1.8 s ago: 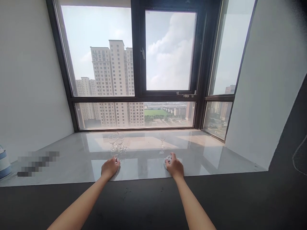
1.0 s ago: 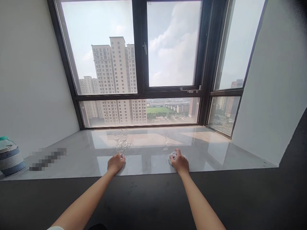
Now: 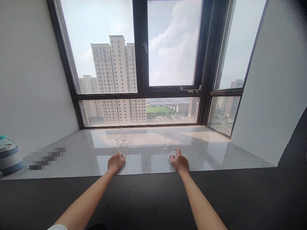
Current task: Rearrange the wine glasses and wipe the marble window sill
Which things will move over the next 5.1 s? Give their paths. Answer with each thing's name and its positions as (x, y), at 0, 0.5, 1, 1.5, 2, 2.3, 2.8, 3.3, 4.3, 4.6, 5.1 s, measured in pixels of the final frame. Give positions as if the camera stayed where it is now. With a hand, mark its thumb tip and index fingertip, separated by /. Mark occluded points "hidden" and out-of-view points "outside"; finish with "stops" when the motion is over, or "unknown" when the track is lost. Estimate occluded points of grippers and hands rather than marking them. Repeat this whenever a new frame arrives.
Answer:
crumpled white patterned cloth: (173, 155) (173, 155) (173, 155) (173, 155) (173, 155) (172, 156) (171, 154) (134, 148) hidden hidden hidden
clear wine glass: (120, 151) (120, 151) (120, 150) (120, 151) (120, 151) (122, 151) (141, 155) (139, 161) stops
left hand: (123, 155)/(121, 158) (123, 156)/(121, 157) (123, 156)/(121, 158) (123, 156)/(121, 157) (123, 156)/(122, 158) (127, 156)/(125, 158) (143, 162)/(142, 161) (142, 164)/(141, 165) stops
right hand: (172, 155)/(176, 150) (172, 155)/(175, 150) (172, 155)/(175, 150) (172, 155)/(175, 150) (173, 155)/(175, 150) (172, 155)/(175, 150) (171, 154)/(173, 149) (134, 148)/(135, 139) (127, 149)/(135, 144) (128, 147)/(136, 147) (128, 148)/(135, 147)

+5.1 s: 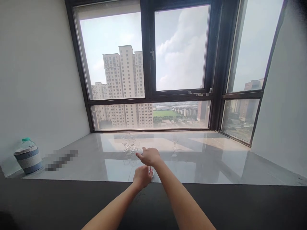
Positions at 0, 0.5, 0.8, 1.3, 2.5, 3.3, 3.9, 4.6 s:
crumpled white patterned cloth: hidden (143, 155) (146, 151) (155, 151) (170, 164) (188, 165) hidden hidden
clear wine glass: (149, 167) (148, 168) (147, 163) (141, 159) (142, 159) stops
left hand: (151, 169)/(149, 172) (150, 169)/(149, 173) (149, 170)/(150, 172) (147, 163)/(147, 167) stops
right hand: (136, 153)/(143, 152) (138, 155)/(144, 144) (139, 152)/(146, 144) (151, 150)/(157, 146) (174, 167)/(171, 153) (190, 164)/(191, 156) stops

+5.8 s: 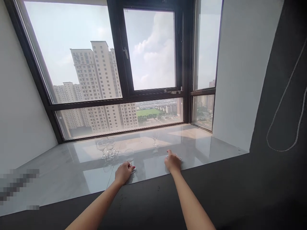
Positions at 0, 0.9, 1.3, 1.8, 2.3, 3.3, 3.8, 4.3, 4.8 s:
clear wine glass: (128, 160) (156, 141) (157, 142) stops
clear wine glass: (113, 151) (113, 151) (113, 151) (113, 151) (113, 151) (120, 152) (124, 152) stops
left hand: (134, 167)/(131, 170) (160, 148)/(157, 149) (160, 147)/(158, 149) (160, 148)/(156, 147) (123, 155)/(121, 160) unknown

